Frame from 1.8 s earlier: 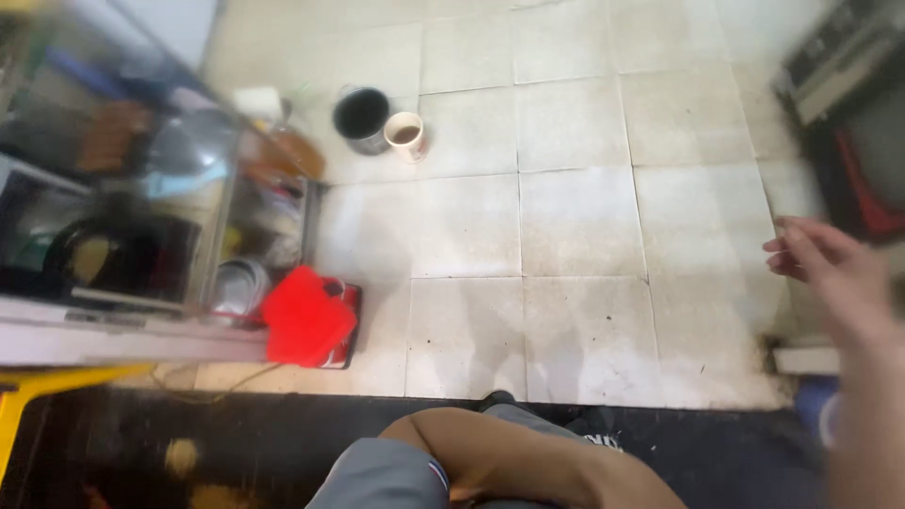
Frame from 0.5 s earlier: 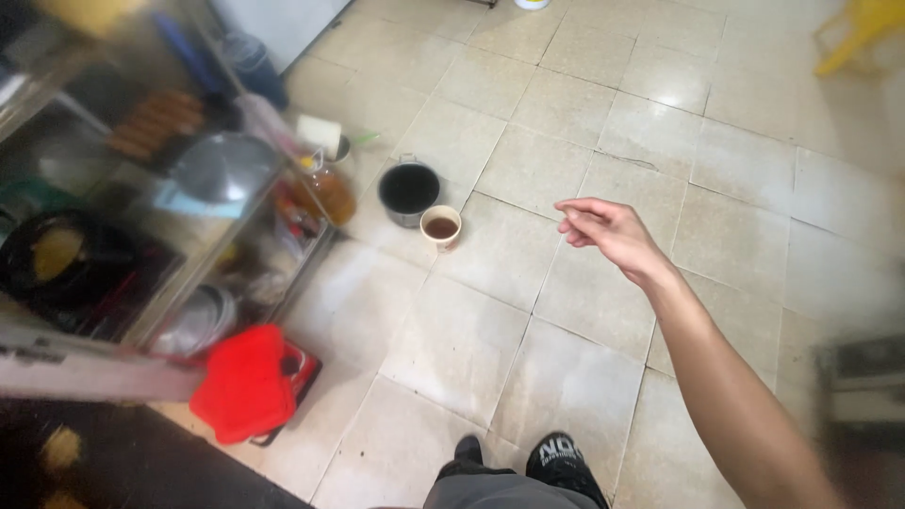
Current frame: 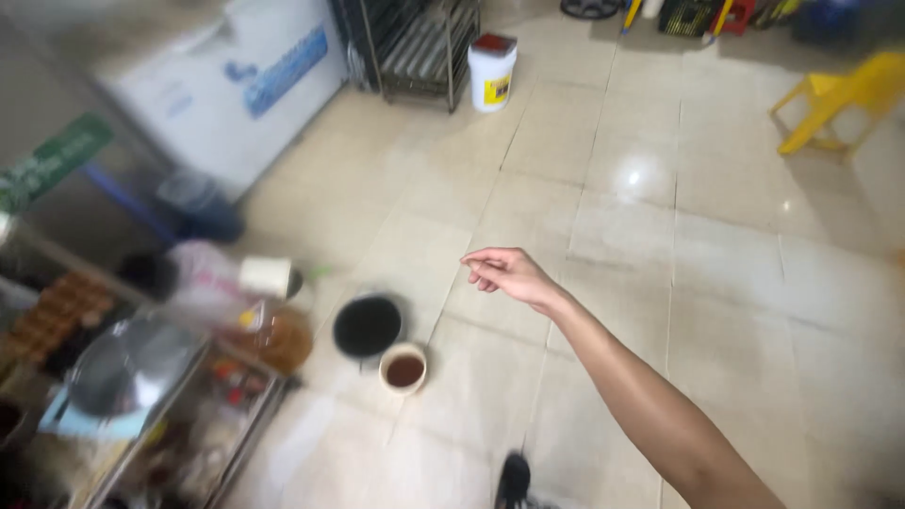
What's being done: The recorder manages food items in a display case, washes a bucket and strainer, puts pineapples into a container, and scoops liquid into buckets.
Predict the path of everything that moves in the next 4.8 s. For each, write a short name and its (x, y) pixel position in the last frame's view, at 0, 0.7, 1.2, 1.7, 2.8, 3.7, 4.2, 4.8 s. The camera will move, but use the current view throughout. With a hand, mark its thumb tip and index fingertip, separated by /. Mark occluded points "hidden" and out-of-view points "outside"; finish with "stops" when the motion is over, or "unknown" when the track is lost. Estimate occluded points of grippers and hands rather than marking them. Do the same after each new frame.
cream plastic bucket: (267, 277) (267, 277) (267, 277) (267, 277) (263, 279) (249, 277) (249, 275) (230, 260)
metal strainer with green handle: (294, 281) (294, 281) (294, 281) (294, 281) (293, 280) (275, 269) (277, 269) (268, 248)
right hand: (474, 266)/(465, 262) (419, 76)/(413, 82) (344, 56)/(339, 65) (269, 130)/(268, 141) (313, 281)/(315, 286) (302, 260)/(303, 265) (305, 257)/(307, 261) (300, 234)/(300, 240)

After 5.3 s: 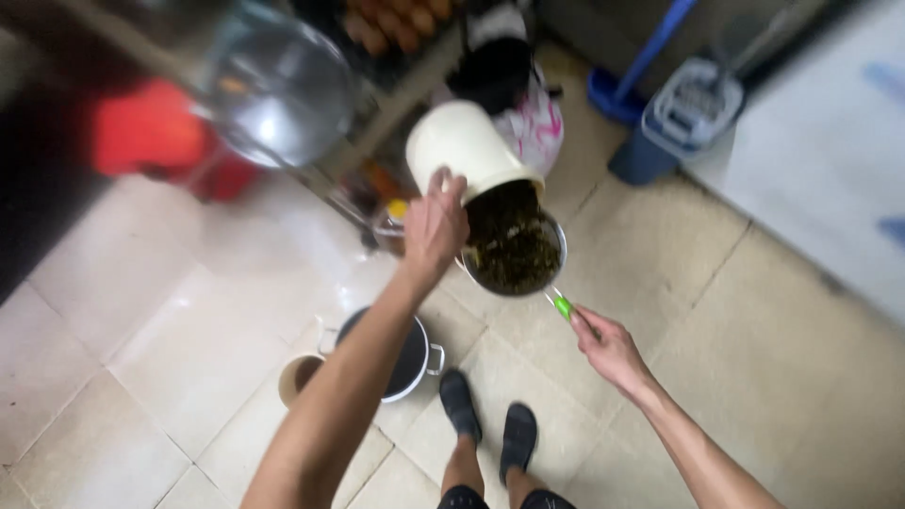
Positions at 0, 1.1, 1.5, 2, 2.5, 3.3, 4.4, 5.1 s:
cream plastic bucket: (471, 158) outside outside outside outside outside outside outside
metal strainer with green handle: (515, 256) outside outside outside outside outside outside outside
left hand: (450, 199)/(456, 181) outside outside outside outside outside outside outside
right hand: (572, 318)/(569, 303) outside outside outside outside outside outside outside

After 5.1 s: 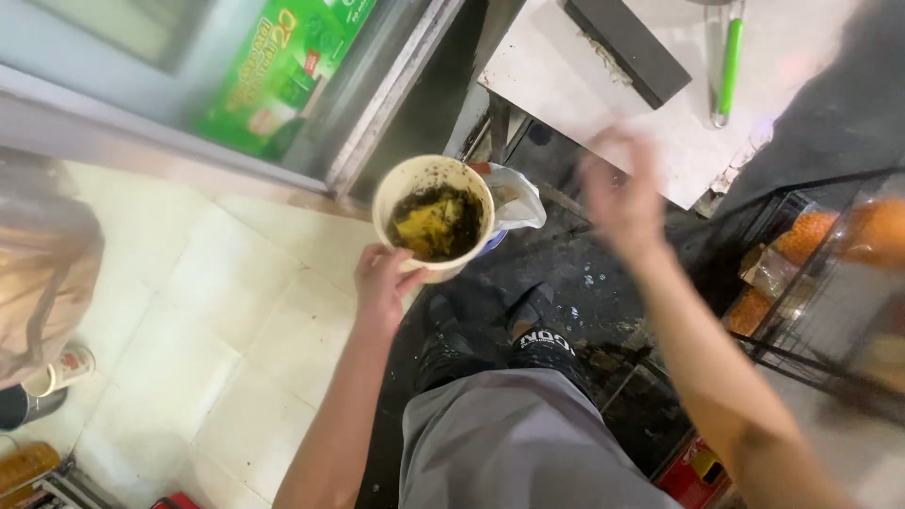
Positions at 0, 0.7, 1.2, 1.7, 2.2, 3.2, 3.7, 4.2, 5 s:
cream plastic bucket: (433, 216) (526, 244) (459, 224) (462, 173) (466, 168) (446, 203) (454, 216) (492, 231) outside
white plastic trash bag: (512, 198) (512, 198) (454, 176) (439, 218) (499, 204) stops
left hand: (409, 250)/(399, 247) (486, 257)/(484, 257) (423, 172)/(423, 173) (414, 184)/(419, 165) (462, 253)/(446, 231) (419, 201)/(409, 185) (402, 189)/(414, 191) (419, 191)/(430, 189) outside
right hand: (598, 160)/(616, 129) (505, 293)/(508, 284) (470, 238)/(469, 231) (487, 170)/(488, 170) (487, 157)/(490, 156) (496, 191)/(480, 191) (505, 196)/(488, 193) (545, 233)/(534, 241) outside

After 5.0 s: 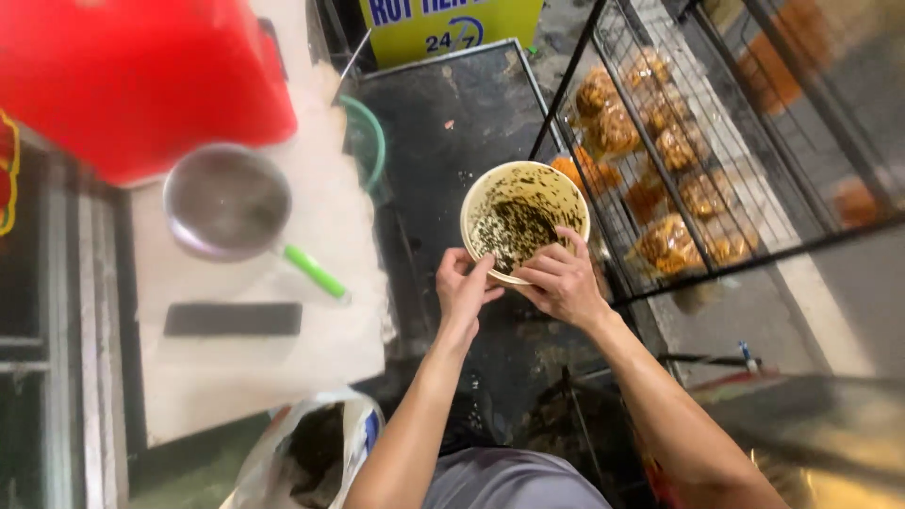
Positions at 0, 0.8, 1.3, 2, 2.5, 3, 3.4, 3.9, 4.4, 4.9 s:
cream plastic bucket: (525, 222) outside outside outside outside outside outside outside outside outside
left hand: (490, 254)/(479, 256) outside outside outside outside outside outside outside outside outside
right hand: (518, 281)/(519, 270) outside outside outside outside outside outside outside outside outside

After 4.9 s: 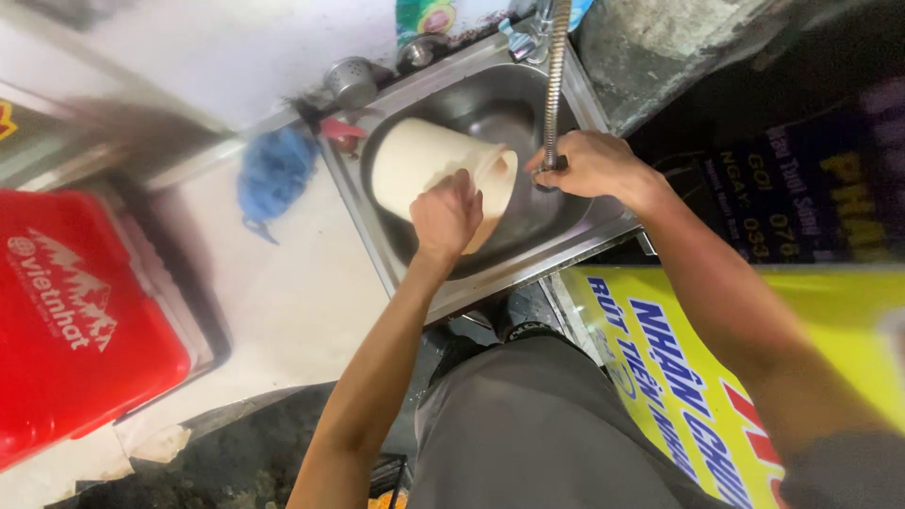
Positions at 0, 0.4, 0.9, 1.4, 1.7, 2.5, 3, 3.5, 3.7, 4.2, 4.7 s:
cream plastic bucket: (443, 181) (454, 143) (470, 111) (480, 178) (472, 185) (474, 189) (474, 199) (479, 201) (479, 195) (467, 190) (467, 190)
flexible metal faucet hose with spray head: (554, 88) (556, 99) (555, 102) (551, 104) (518, 81) (511, 90) (524, 91) (517, 84) (529, 89) (536, 75) (536, 75)
left hand: (475, 192)/(462, 192) (479, 200)/(483, 192) (480, 192)/(468, 208) (434, 188)/(431, 199) (429, 199)/(429, 210) (438, 199)/(436, 209) (430, 159)/(426, 161) (432, 169)/(427, 165) (440, 162)/(427, 158) (434, 190)/(425, 180) (443, 172)/(463, 165)
right hand: (541, 185)/(532, 172) (545, 183)/(539, 169) (546, 184)/(542, 170) (517, 191)/(508, 180) (475, 160)/(472, 154) (466, 172)/(463, 163) (470, 168)/(464, 156) (458, 159)/(451, 149) (481, 175)/(477, 163) (498, 175)/(487, 157) (481, 146)/(464, 147)

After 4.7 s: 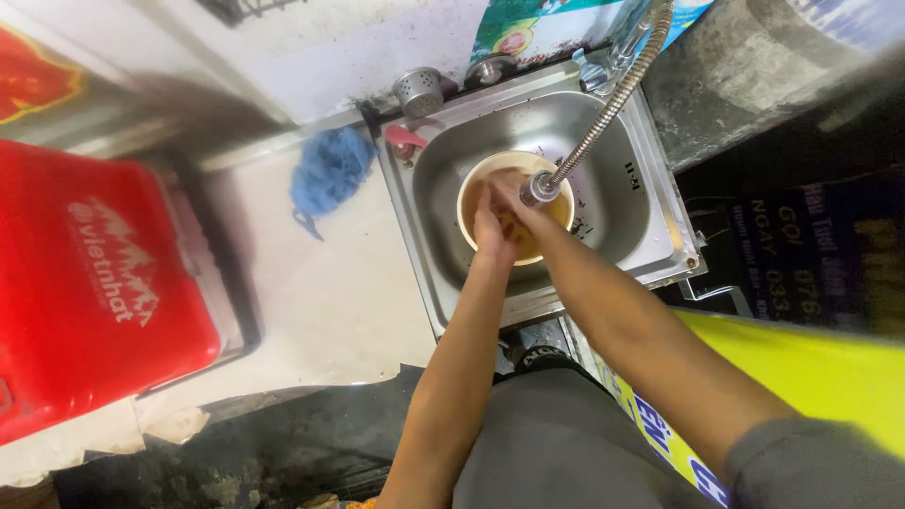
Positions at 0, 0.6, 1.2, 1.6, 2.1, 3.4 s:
cream plastic bucket: (515, 208) (515, 208) (514, 233) (510, 225) (507, 213) (542, 170)
flexible metal faucet hose with spray head: (614, 105) (614, 105) (595, 162) (607, 136) (632, 145) (604, 150)
left hand: (481, 190)/(501, 185) (514, 183)/(539, 182) (475, 205)/(471, 193) (472, 203)/(465, 193) (506, 225)/(512, 182) (537, 233)/(585, 222)
right hand: (523, 170)/(505, 168) (513, 231)/(517, 226) (532, 241)/(526, 223) (543, 206)/(541, 193) (598, 222)/(592, 211) (565, 226)/(562, 212)

